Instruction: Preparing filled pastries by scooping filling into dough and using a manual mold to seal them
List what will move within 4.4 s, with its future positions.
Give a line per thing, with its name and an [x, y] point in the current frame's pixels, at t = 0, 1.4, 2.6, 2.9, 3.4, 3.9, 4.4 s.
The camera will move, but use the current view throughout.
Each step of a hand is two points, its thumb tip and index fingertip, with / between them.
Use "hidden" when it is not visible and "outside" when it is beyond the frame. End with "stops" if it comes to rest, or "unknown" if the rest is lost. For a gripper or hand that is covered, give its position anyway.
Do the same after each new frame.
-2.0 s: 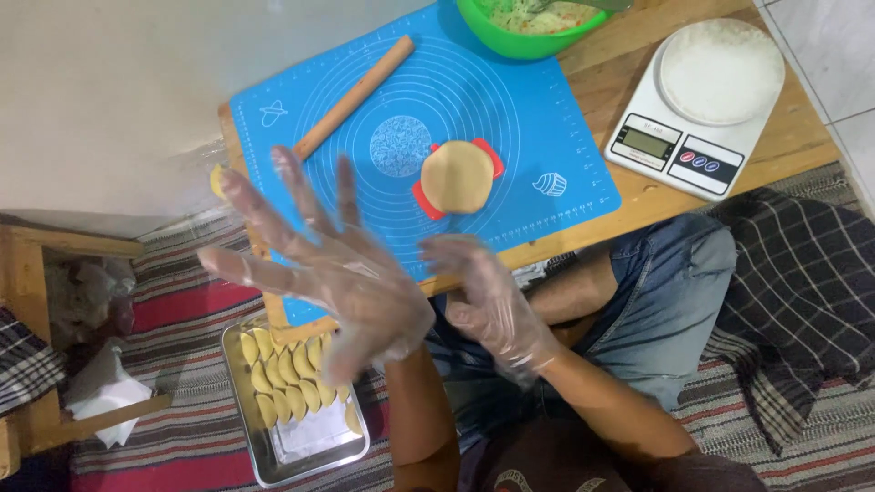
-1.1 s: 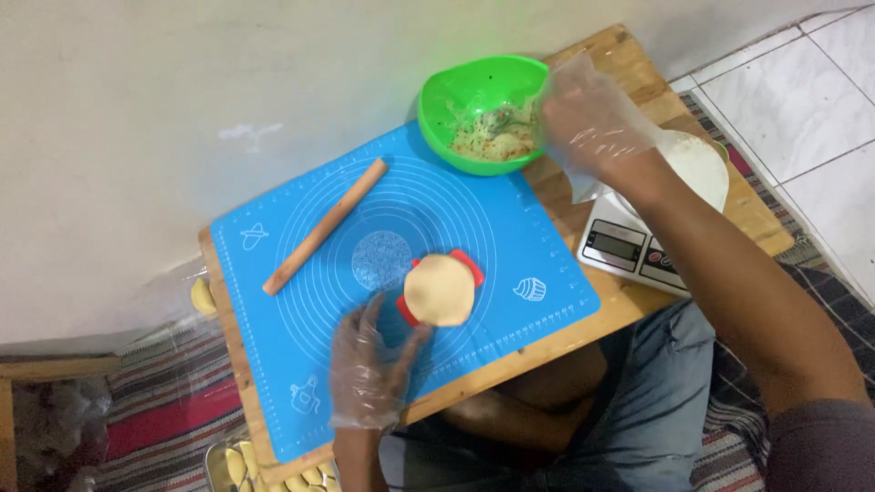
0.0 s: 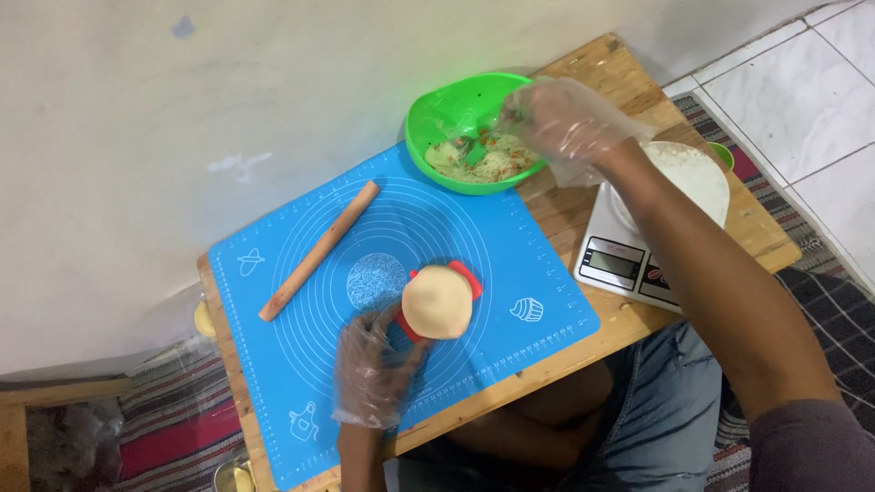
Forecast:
metal spoon: [492, 138] [464, 257] [508, 103] [509, 128] [511, 128] [497, 142] [489, 144]
red pastry mold: [437, 303] [448, 274] stops
left hand: [433, 339]/[400, 302] [446, 310]/[406, 289] [448, 309]/[409, 286] stops
right hand: [510, 118]/[504, 127] [483, 238]/[509, 246] [546, 76]/[550, 101] [534, 96]/[544, 115] [540, 93]/[568, 112] [522, 121]/[536, 145] [545, 132]/[505, 140]

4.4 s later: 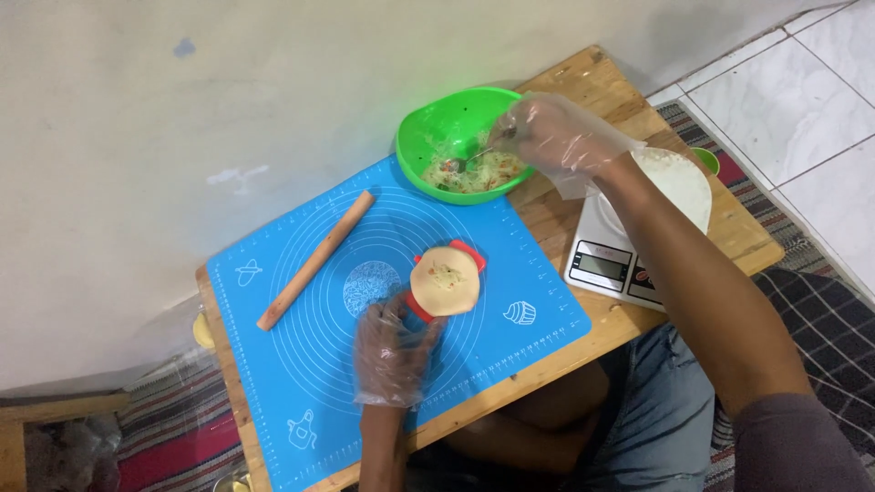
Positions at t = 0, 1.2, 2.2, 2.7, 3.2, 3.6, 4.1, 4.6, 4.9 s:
metal spoon: [479, 153] [476, 191] [468, 276] [497, 146] [477, 176] stops
red pastry mold: [446, 282] [441, 279] [439, 280] [438, 282] [442, 282] [440, 284] [440, 287] [446, 313] [428, 324]
pastry dough wrapper: [446, 282] [446, 282] [446, 282] [446, 282] [446, 282] [442, 281] [441, 282] [446, 308] [428, 318]
left hand: [444, 319]/[407, 290] [440, 316]/[404, 297] [438, 317]/[401, 299] [440, 317]/[403, 298] [442, 312]/[405, 297] [437, 320]/[405, 305] [439, 325]/[406, 305] [407, 335]/[420, 328] [421, 326]/[421, 324]
right hand: [531, 141]/[494, 150] [502, 183]/[502, 187] [503, 269]/[500, 285] [533, 134]/[520, 153] [494, 232]/[501, 248] [462, 241]/[473, 246] [462, 256]/[460, 242] [470, 279]/[463, 271] [439, 335]/[429, 318]

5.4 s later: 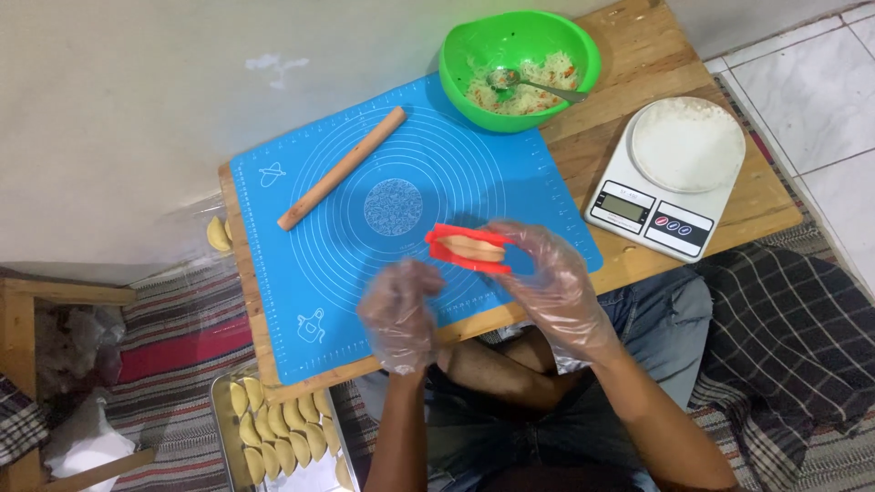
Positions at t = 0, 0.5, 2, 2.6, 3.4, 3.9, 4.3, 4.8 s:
red pastry mold: [469, 249] [457, 286] [455, 280] [468, 287] [457, 270] [459, 273] [453, 273] [442, 251]
pastry dough wrapper: [470, 247] [452, 288] [458, 281] [467, 289] [460, 267] hidden hidden hidden
strip of excess dough: hidden hidden hidden hidden hidden hidden [485, 277] [502, 282]
left hand: [432, 252]/[441, 271] [378, 261]/[423, 258] [367, 250]/[422, 254] [414, 261]/[439, 231] [493, 278]/[453, 242] [494, 290]/[457, 253] [469, 276]/[451, 247] [406, 232]/[452, 229]
right hand: [484, 259]/[495, 226] [470, 306]/[468, 273] [464, 302]/[468, 261] [475, 272]/[486, 257] [498, 244]/[487, 219] [480, 268]/[477, 276] [502, 273]/[483, 262] [508, 298]/[504, 285]

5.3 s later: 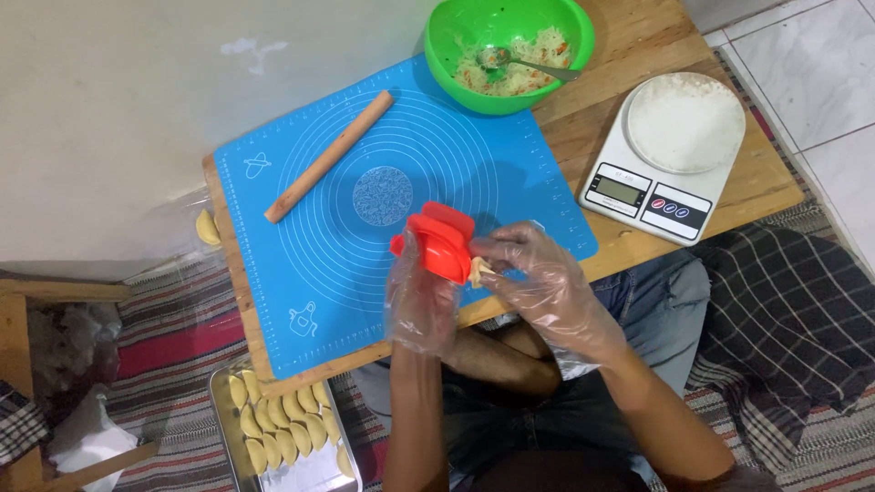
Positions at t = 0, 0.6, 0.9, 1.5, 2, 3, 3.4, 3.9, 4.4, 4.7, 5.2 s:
red pastry mold: [439, 242] [439, 246] [427, 244] [437, 246] [435, 253] [422, 249] stops
strip of excess dough: [480, 271] [502, 275] [507, 259] [482, 276] [556, 276] hidden hidden hidden hidden hidden hidden
black plaid cloth: [785, 317] [785, 317] [785, 317] [785, 317] [785, 317] [807, 312] [811, 306] [819, 303] stops
left hand: [403, 231]/[440, 218] [408, 235]/[425, 222] [392, 230]/[420, 219] [411, 239]/[427, 224] [447, 234]/[418, 222] [585, 347]/[557, 362] [717, 362]/[715, 341] [730, 316]/[728, 312] [804, 257]/[783, 266] [769, 243]/[771, 253] [788, 262]/[782, 260]
right hand: [481, 278]/[474, 260] [490, 275]/[489, 264] [496, 262]/[505, 250] [469, 271]/[472, 267] [551, 270]/[550, 263] [713, 356]/[707, 374] [743, 357]/[745, 361] [823, 334]/[798, 348] [792, 362]/[809, 345] outside [769, 313]/[769, 317]

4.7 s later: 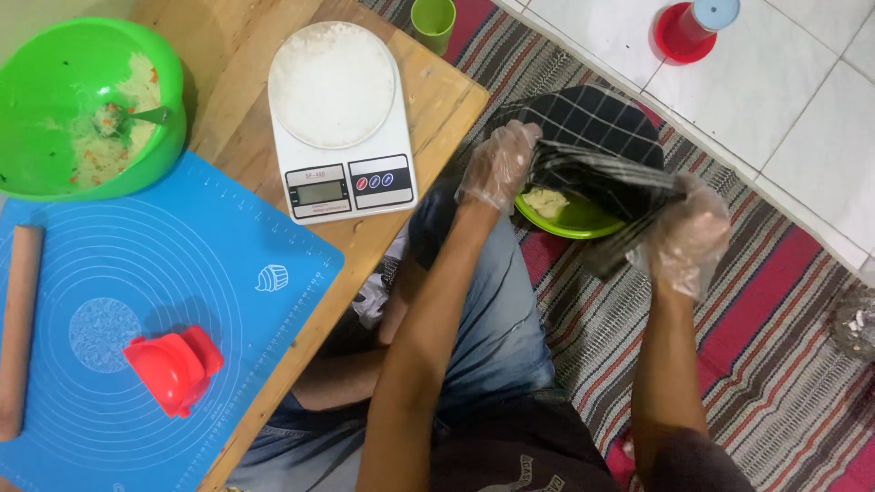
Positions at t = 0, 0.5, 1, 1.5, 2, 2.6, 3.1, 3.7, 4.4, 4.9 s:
red pastry mold: [172, 370] [172, 370] [172, 370] [172, 370] [177, 370] [191, 382] [203, 439] [213, 431] [210, 416] [191, 402]
pastry dough wrapper: hidden hidden hidden hidden hidden hidden hidden [166, 476] [126, 468] [158, 435]
black plaid cloth: [595, 153] [589, 151] [578, 142] [578, 178] stops
left hand: [518, 133]/[524, 142] [535, 147]/[533, 146] [515, 148]/[526, 149] [467, 265]/[467, 266] [159, 394]/[113, 410] [181, 425]/[133, 422] [141, 455]/[128, 438] [151, 476]/[164, 444] outside/[91, 468] [186, 450]/[120, 461]
right hand: [701, 171]/[672, 190] [548, 200]/[553, 201] [600, 199]/[605, 196] [538, 301]/[553, 287] [176, 397]/[155, 373] [162, 427]/[148, 391] outside/[130, 491] outside/[170, 440] [161, 489]/[161, 450] outside/[116, 474]

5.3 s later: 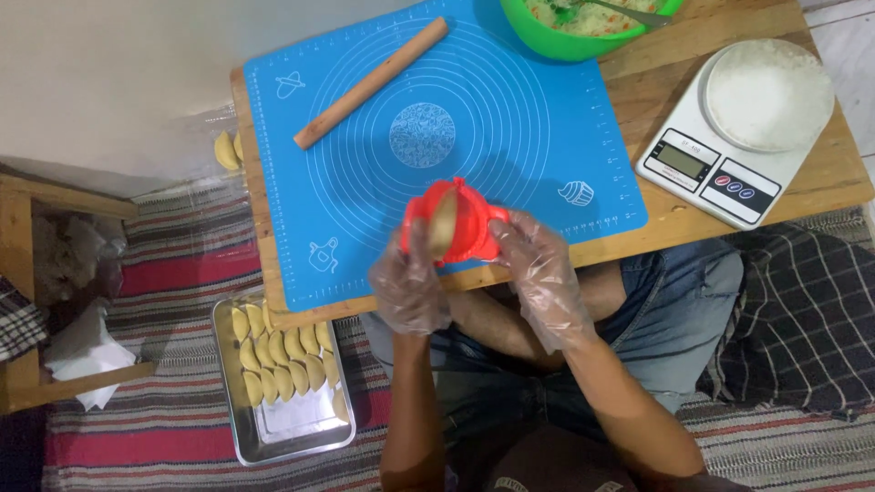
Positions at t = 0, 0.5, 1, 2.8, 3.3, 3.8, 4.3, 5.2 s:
red pastry mold: [455, 223] [467, 216] [463, 226] [507, 169] [507, 169] [507, 169] [476, 204] [471, 216]
pastry dough wrapper: [443, 224] [442, 208] [425, 234] [308, 406] [316, 405] [324, 406] [296, 409] hidden
left hand: [432, 253]/[421, 234] [451, 220]/[417, 202] [425, 218]/[417, 209] [308, 403]/[312, 404] [321, 405]/[319, 406] [341, 424]/[323, 412] [281, 395]/[254, 379] [484, 248]/[508, 267]
right hand: [485, 222]/[481, 211] [495, 219]/[489, 216] [480, 233]/[480, 230] unknown

